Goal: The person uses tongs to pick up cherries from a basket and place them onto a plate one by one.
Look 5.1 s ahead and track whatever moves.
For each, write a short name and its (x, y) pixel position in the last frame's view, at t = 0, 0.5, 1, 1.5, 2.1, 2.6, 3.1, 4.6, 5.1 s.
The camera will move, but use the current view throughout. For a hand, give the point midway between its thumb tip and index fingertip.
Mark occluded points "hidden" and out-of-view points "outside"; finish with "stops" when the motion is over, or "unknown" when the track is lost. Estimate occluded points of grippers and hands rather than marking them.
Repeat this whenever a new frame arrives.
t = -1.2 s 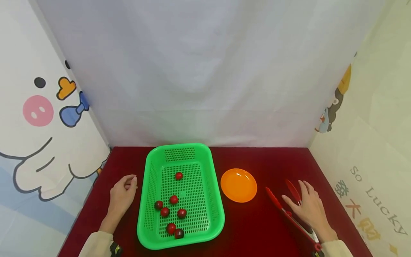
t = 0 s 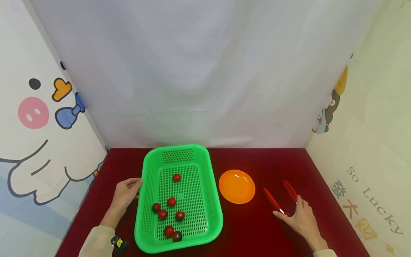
red kitchen tongs: (295, 216) (295, 216) (294, 212) (294, 207) (292, 200) (288, 194) (279, 190) (244, 183) (233, 185)
right hand: (280, 199) (280, 200) (280, 202) (281, 196) (279, 191) (274, 185) (265, 180) (231, 178) (220, 183)

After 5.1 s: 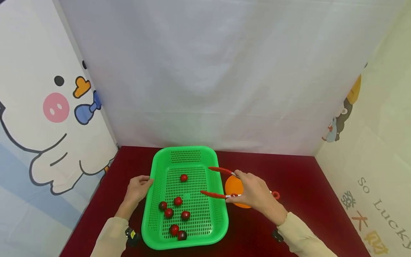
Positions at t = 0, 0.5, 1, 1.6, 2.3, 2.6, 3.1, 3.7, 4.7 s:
red kitchen tongs: (240, 188) (231, 193) (223, 199) (216, 205) (213, 209) (213, 209) (216, 207) (224, 201) (240, 197)
red cherry: (186, 216) (186, 216) (186, 216) (186, 216) (186, 215) (185, 214) (186, 210) (192, 200) (208, 186)
right hand: (226, 185) (219, 191) (211, 198) (204, 205) (204, 209) (204, 208) (205, 206) (213, 200) (229, 194)

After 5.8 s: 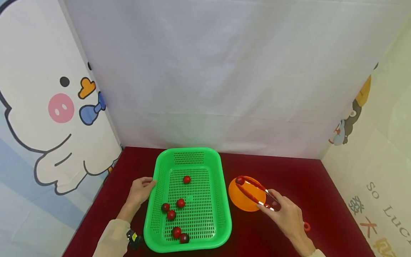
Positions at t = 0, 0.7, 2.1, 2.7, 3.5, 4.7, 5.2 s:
red kitchen tongs: (268, 200) (280, 209) (287, 214) (286, 212) (284, 207) (264, 193) (255, 192)
red cherry: (240, 181) (252, 188) (258, 196) stops
right hand: (257, 196) (268, 202) (272, 207) (272, 205) (268, 200) (251, 188) (241, 188)

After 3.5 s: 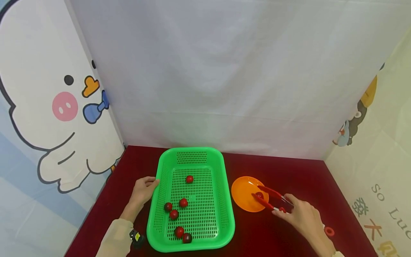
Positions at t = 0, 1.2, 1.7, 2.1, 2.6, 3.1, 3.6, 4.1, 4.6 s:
red kitchen tongs: (287, 208) (268, 194) (258, 193) (249, 194) (239, 198) (233, 203) (226, 209) (221, 217) (218, 222)
right hand: (271, 201) (254, 188) (244, 188) (236, 192) (227, 195) (220, 200) (214, 208) (210, 216) (208, 221)

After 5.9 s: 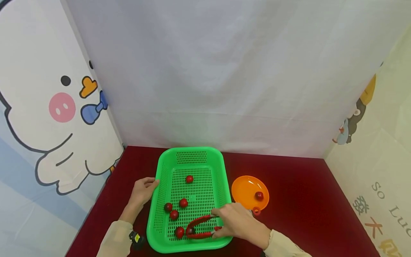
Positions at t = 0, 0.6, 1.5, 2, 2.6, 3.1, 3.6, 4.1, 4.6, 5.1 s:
red kitchen tongs: (220, 224) (223, 219) (235, 205) (247, 200) (261, 195) (271, 200) (278, 206) (279, 213) stops
dark red cherry: (190, 232) (191, 223) (202, 200) (214, 187) (230, 178) (240, 181) (247, 187) (249, 196) (250, 201) (250, 202)
right hand: (210, 222) (213, 217) (225, 204) (235, 198) (250, 191) (259, 193) (264, 199) (265, 206) stops

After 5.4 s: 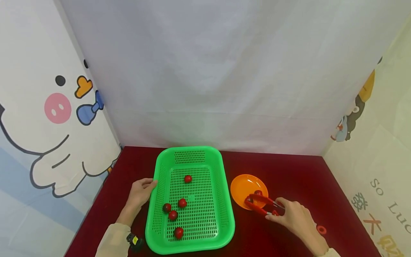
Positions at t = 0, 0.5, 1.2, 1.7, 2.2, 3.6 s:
red kitchen tongs: (280, 212) (278, 206) (272, 197) (266, 193) (258, 191) (235, 192)
right hand: (264, 206) (262, 199) (258, 191) (253, 188) (245, 186) (222, 190)

